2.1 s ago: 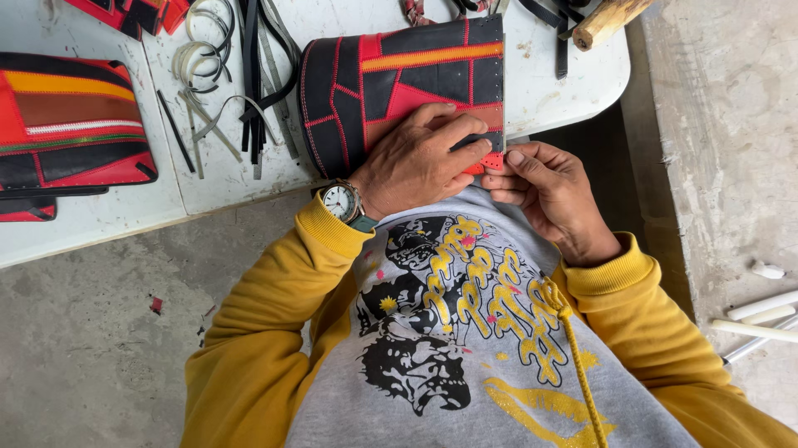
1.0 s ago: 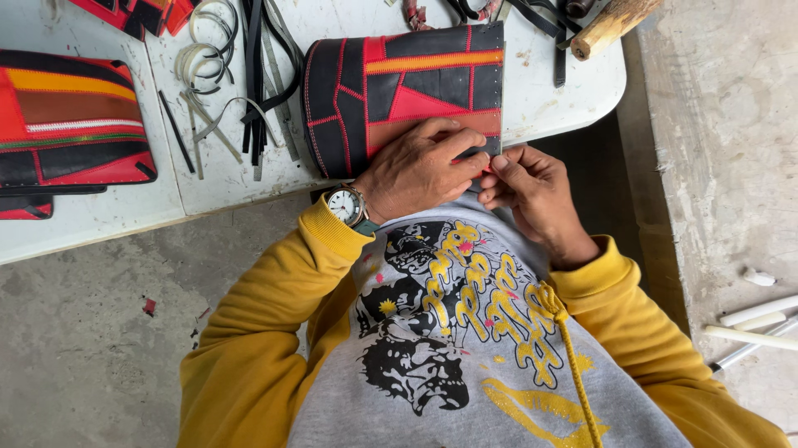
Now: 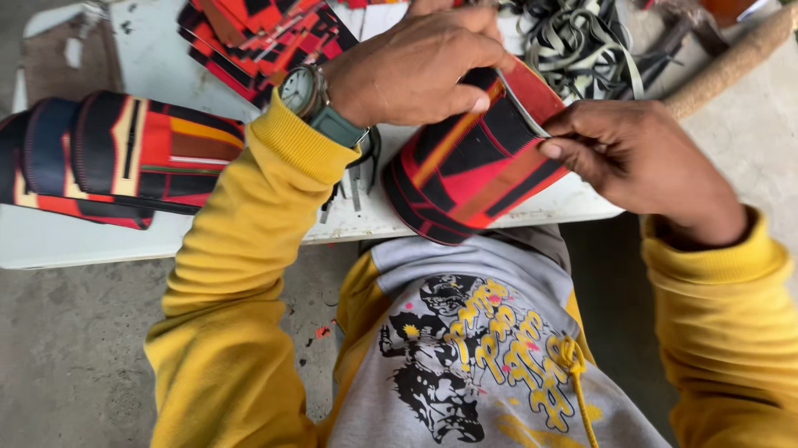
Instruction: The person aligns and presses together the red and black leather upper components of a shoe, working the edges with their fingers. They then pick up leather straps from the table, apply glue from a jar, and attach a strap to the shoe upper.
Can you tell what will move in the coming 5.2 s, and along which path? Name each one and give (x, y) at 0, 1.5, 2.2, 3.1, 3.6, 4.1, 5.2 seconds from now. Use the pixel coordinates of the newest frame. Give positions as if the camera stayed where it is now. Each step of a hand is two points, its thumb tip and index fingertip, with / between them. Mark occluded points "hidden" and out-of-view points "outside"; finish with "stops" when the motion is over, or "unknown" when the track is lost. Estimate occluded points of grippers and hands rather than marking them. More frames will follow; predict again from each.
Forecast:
red and black patchwork leather upper: (476, 152) (485, 121) (508, 127) (523, 132) (529, 137) (461, 132) (436, 154)
left hand: (479, 109)/(502, 71) (518, 130)/(504, 127) (513, 134)/(495, 131) (461, 136)/(465, 111) (476, 129)/(468, 124) (495, 82)/(495, 5) (462, 115)/(469, 62)
right hand: (551, 154)/(554, 142) (525, 126)/(541, 116) (521, 141)/(552, 143) (478, 144)/(494, 128) (570, 159)/(599, 142) (533, 156)/(510, 87) (467, 121)/(457, 74)

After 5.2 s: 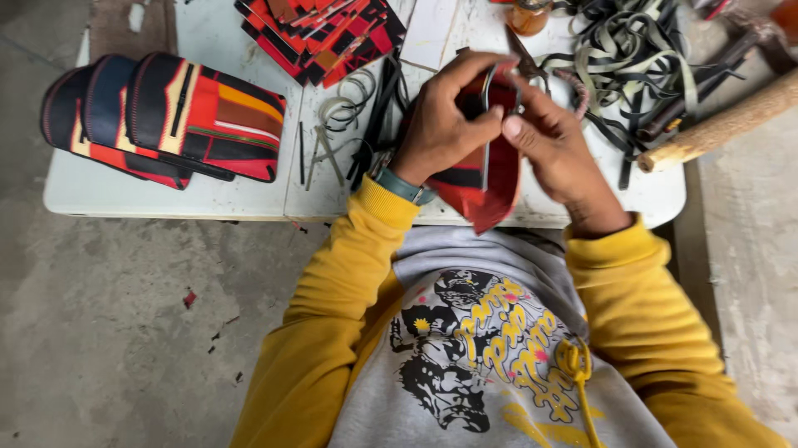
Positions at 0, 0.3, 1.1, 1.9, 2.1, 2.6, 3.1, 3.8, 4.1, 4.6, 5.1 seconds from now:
red and black patchwork leather upper: (471, 147) (519, 111) (524, 154) (541, 185) (542, 187) (539, 183) (529, 175) (539, 179) (541, 171) (548, 167) (563, 182)
left hand: (503, 110)/(517, 56) (519, 64)/(519, 12) (549, 100)/(558, 51) (558, 142)/(555, 93) (561, 140)/(553, 94) (556, 140)/(550, 90) (557, 128)/(547, 81) (559, 127)/(562, 78) (542, 127)/(560, 92) (534, 105)/(552, 82) (566, 118)/(566, 78)
right hand: (507, 116)/(503, 69) (530, 81)/(528, 32) (578, 85)/(563, 73) (559, 158)/(605, 84) (556, 156)/(600, 78) (555, 146)/(597, 70) (544, 147)/(591, 67) (589, 105)/(582, 75) (598, 98)/(575, 81) (606, 96)/(578, 81) (613, 101)/(588, 80)

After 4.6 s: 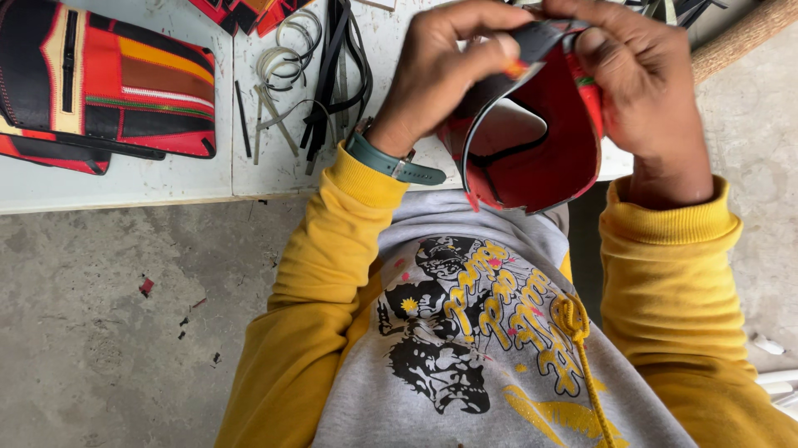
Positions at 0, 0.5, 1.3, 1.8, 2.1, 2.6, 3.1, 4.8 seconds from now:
red and black patchwork leather upper: (524, 118) (542, 135) (541, 138) (539, 137) (535, 144) (533, 147) (531, 151) outside
left hand: (507, 45)/(526, 16) (545, 61)/(544, 11) (525, 75)/(543, 42) (551, 58)/(551, 45) (548, 59)/(546, 36) (542, 62)/(549, 35) (542, 74)/(555, 39) unknown
right hand: (588, 31)/(556, 14) (597, 37)/(568, 12) (602, 46)/(561, 34) (603, 42)/(571, 28) (600, 43)/(569, 23) (602, 62)/(587, 9) (589, 86)/(568, 49) outside

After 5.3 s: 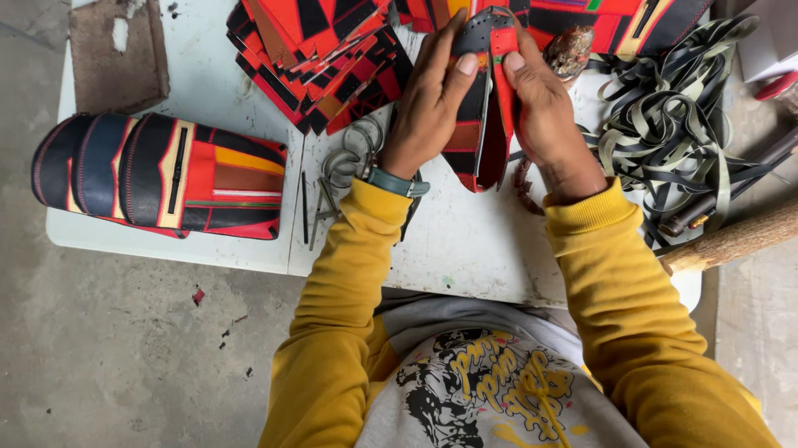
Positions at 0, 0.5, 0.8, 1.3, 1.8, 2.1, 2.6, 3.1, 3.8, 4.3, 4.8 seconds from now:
red and black patchwork leather upper: (480, 97) (488, 104) (494, 108) (491, 120) (485, 122) (476, 125) (486, 110) (481, 95) (487, 114) (488, 114) (493, 118)
left hand: (471, 55)/(462, 7) (483, 59)/(490, 18) (491, 70)/(497, 24) (487, 69)/(497, 28) (488, 71)/(499, 30) (473, 55)/(492, 25) (488, 84)/(470, 22) (476, 68)/(468, 17) (490, 80)/(478, 37) (493, 77)/(490, 40) (495, 77)/(499, 44)
right hand: (512, 56)/(499, 14) (524, 62)/(514, 18) (527, 62)/(510, 34) (523, 78)/(510, 42) (509, 85)/(512, 45) (499, 84)/(504, 43) (508, 86)/(508, 58) (501, 70)/(501, 50) (509, 90)/(510, 94) (519, 81)/(512, 90) (521, 84)/(511, 94)

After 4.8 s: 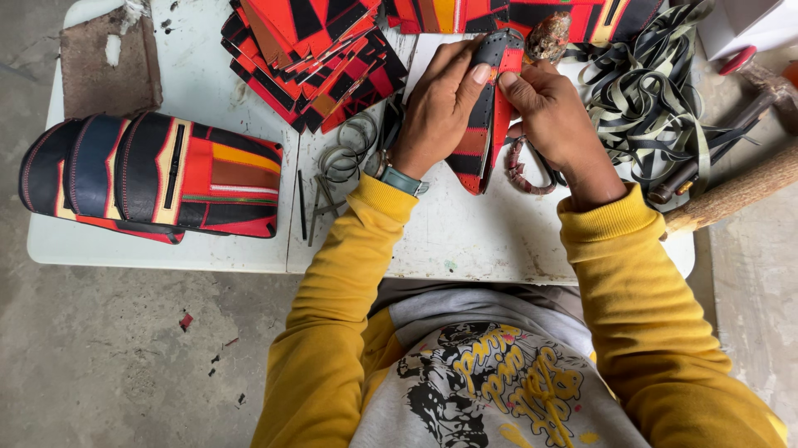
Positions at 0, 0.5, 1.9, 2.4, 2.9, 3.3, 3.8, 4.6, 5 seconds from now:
red and black patchwork leather upper: (483, 109) (485, 112) (477, 108) (479, 103) (487, 98) (500, 138) (496, 136) (484, 115) (488, 113)
left hand: (482, 67)/(484, 38) (483, 69)/(493, 52) (471, 82)/(481, 56) (479, 92)/(483, 44) (488, 74)/(499, 45) (499, 116)/(498, 73) (506, 131)/(494, 76) (484, 147)/(469, 86) (493, 169)/(466, 85)
right hand: (506, 75)/(497, 89) (504, 81)/(500, 92) (494, 98)/(499, 91) (499, 120)/(491, 87) (499, 117)/(496, 87) (516, 161)/(505, 117) (510, 168)/(510, 121) (500, 166)/(512, 99) (508, 137)/(504, 90)

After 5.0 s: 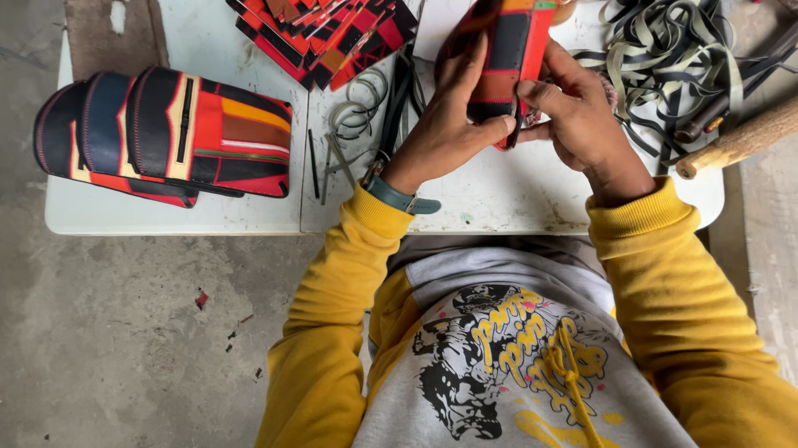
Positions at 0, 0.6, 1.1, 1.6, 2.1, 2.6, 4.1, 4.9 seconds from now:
red and black patchwork leather upper: (503, 60) (522, 65) (522, 67) (524, 75) (527, 77) (530, 80) (520, 77) (511, 85)
left hand: (508, 120)/(480, 30) (510, 137)/(499, 50) (513, 134)/(509, 53) (514, 142)/(505, 52) (520, 143)/(518, 60) (512, 138)/(513, 65) (514, 156)/(512, 77) (508, 151)/(503, 104)
right hand: (524, 83)/(519, 36) (534, 99)/(541, 41) (526, 103)/(538, 46) (534, 122)/(550, 48) (530, 125)/(550, 50) (537, 145)/(559, 52) (521, 151)/(534, 73) (523, 147)/(530, 129)

